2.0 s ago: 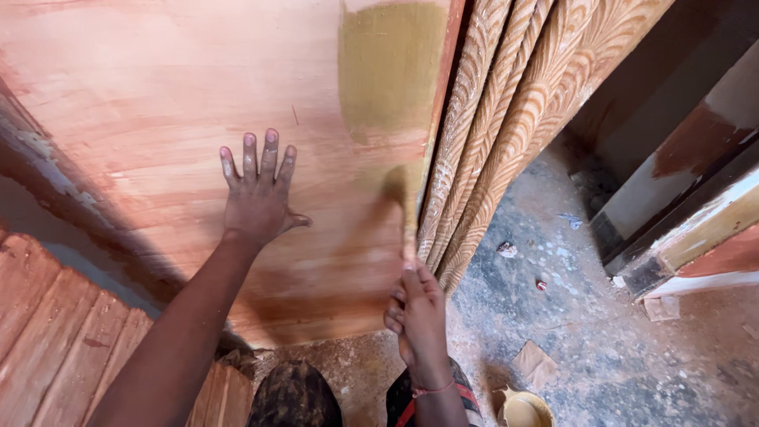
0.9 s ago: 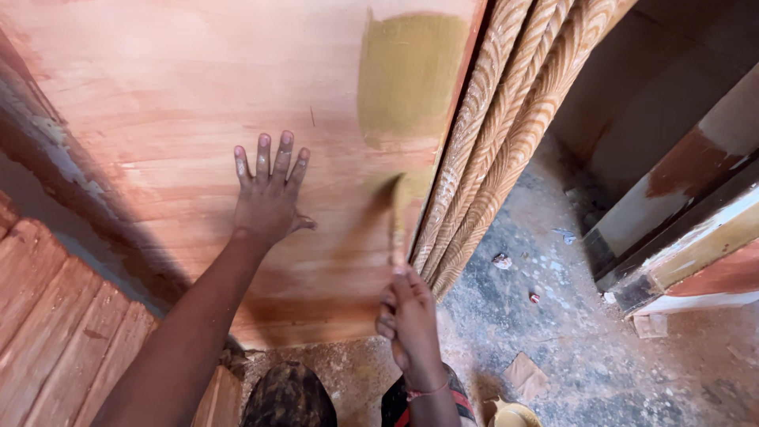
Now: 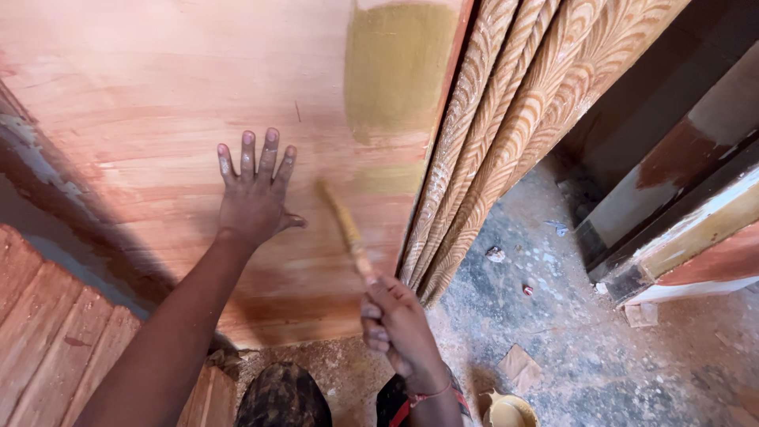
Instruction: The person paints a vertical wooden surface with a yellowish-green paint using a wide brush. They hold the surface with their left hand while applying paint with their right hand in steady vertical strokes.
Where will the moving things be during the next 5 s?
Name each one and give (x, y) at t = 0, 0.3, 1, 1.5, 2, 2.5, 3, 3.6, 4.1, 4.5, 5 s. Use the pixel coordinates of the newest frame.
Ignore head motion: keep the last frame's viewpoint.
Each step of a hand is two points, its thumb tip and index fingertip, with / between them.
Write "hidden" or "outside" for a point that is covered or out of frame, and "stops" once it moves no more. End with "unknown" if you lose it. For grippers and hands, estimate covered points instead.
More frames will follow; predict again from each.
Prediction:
wide paintbrush with wooden handle: (356, 247) (438, 236) (425, 237) (430, 233) (358, 247) (372, 237) (446, 231) (442, 233) (405, 231) (391, 234) (425, 233)
left hand: (305, 226)/(293, 146) (307, 227)/(294, 147) (307, 226)/(294, 148) (306, 227)/(293, 149) (306, 227)/(291, 148) (306, 226)/(293, 150) (307, 227)/(293, 151) (305, 227)/(293, 151) (303, 224)/(290, 150) (300, 223)/(292, 150) (282, 242)/(251, 226)
right hand: (372, 285)/(356, 276) (428, 267)/(420, 269) (418, 270)/(410, 258) (423, 266)/(417, 267) (374, 287)/(360, 279) (380, 281)/(373, 276) (431, 269)/(427, 259) (430, 268)/(424, 270) (401, 272)/(394, 266) (389, 275)/(380, 262) (411, 265)/(404, 251)

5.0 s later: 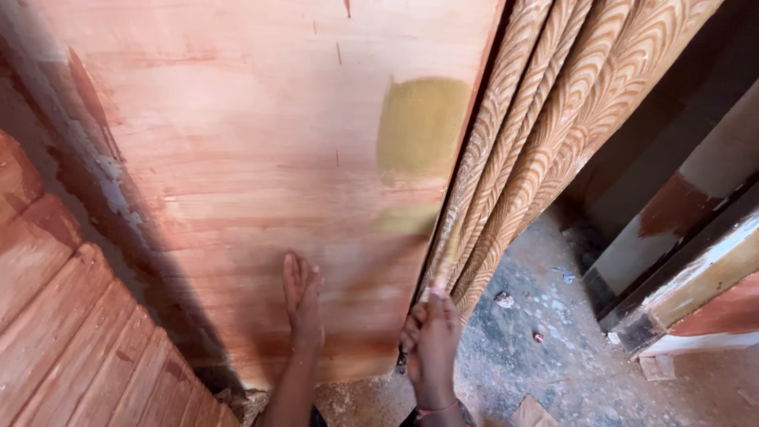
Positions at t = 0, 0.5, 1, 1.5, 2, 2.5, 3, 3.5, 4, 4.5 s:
wide paintbrush with wooden handle: (445, 266) (343, 273) (407, 264) (388, 270) (340, 276) (433, 274) (352, 270) (369, 266) (400, 264) (348, 274)
left hand: (315, 272)/(286, 257) (284, 288)/(294, 267) (297, 296)/(295, 269) (299, 298)/(298, 270) (297, 297)/(296, 270) (303, 301)/(298, 278) (288, 301)/(300, 283) (300, 306)/(313, 289) (284, 307)/(294, 284) (286, 303)/(300, 282)
right hand: (433, 295)/(425, 282) (362, 305)/(346, 299) (403, 298)/(396, 283) (386, 306)/(377, 292) (354, 312)/(346, 315) (424, 295)/(416, 298) (367, 303)/(364, 310) (370, 299)/(364, 297) (393, 298)/(383, 287) (354, 311)/(353, 311)

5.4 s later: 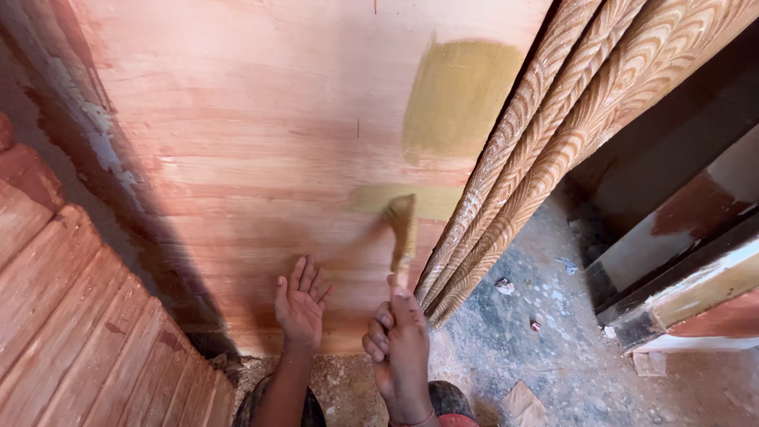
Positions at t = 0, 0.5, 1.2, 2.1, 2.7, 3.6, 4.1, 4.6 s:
wide paintbrush with wooden handle: (402, 256) (352, 260) (434, 253) (429, 251) (465, 255) (436, 258) (309, 256) (358, 250)
left hand: (282, 280)/(305, 258) (291, 280)/(310, 256) (295, 280)/(312, 257) (309, 284)/(325, 261) (310, 281)/(323, 260) (290, 279)/(302, 255) (285, 276)/(306, 253) (281, 278)/(300, 252)
right hand: (398, 294)/(388, 275) (362, 298)/(350, 288) (426, 285)/(417, 276) (420, 277)/(416, 286) (442, 285)/(439, 284) (420, 288)/(413, 291) (321, 301)/(316, 303) (351, 283)/(346, 285)

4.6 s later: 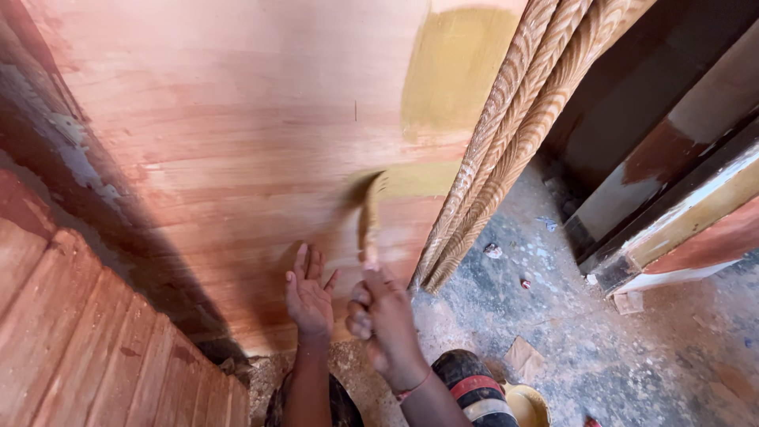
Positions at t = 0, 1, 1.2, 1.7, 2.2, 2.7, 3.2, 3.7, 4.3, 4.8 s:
wide paintbrush with wooden handle: (369, 236) (341, 243) (405, 244) (357, 242) (308, 245) (328, 242) (440, 231) (355, 237) (455, 230) (310, 241)
right hand: (366, 268)/(361, 271) (344, 280)/(347, 287) (393, 277)/(385, 268) (355, 272)/(357, 296) (322, 290)/(312, 281) (331, 286)/(327, 286) (440, 263)/(430, 254) (351, 275)/(349, 278) (457, 262)/(444, 254) (314, 284)/(305, 284)

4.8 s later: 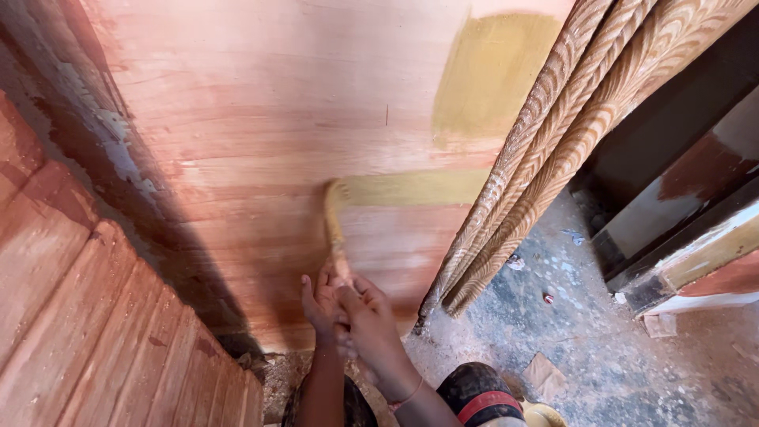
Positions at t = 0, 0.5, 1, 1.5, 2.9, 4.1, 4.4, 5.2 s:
wide paintbrush with wooden handle: (337, 243) (508, 240) (339, 245) (482, 247) (347, 238) (381, 242) (370, 238) (481, 228)
left hand: (302, 277)/(334, 255) (307, 276)/(338, 252) (305, 276)/(333, 255) (305, 278)/(335, 253) (301, 276)/(298, 252) (241, 162)/(220, 177) (244, 159)/(206, 185) (248, 180)/(191, 219)
right hand: (339, 287)/(329, 286) (505, 273)/(492, 261) (340, 294)/(330, 286) (474, 280)/(464, 269) (356, 286)/(353, 291) (376, 281)/(371, 283) (358, 277)/(351, 275) (475, 288)/(488, 260)

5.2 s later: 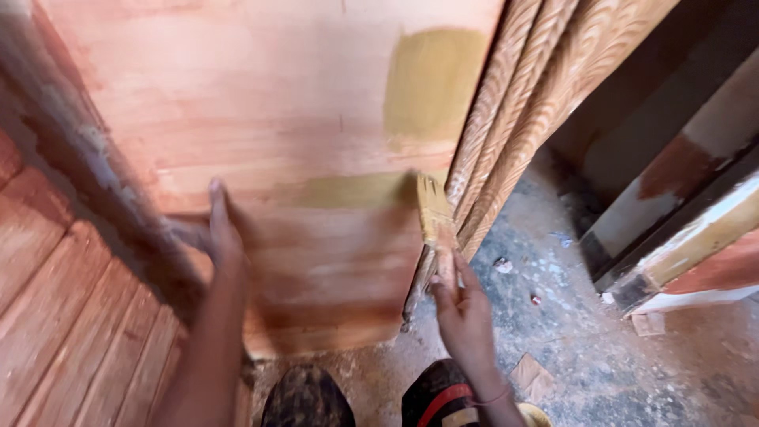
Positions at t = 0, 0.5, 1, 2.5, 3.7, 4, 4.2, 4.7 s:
wide paintbrush with wooden handle: (441, 225) (480, 197) (470, 216) (481, 194) (526, 139) (480, 221) (469, 248) (485, 185)
left hand: (230, 189)/(179, 227) (330, 258)/(353, 241) (384, 190)/(373, 148) (384, 168)/(370, 93) stops
right hand: (435, 281)/(450, 255) (478, 241)/(498, 218) (482, 257)/(493, 229) (492, 227)/(491, 217) (525, 202)/(534, 173) (483, 242)/(476, 237) (482, 263)/(470, 260) (494, 220)/(486, 206)

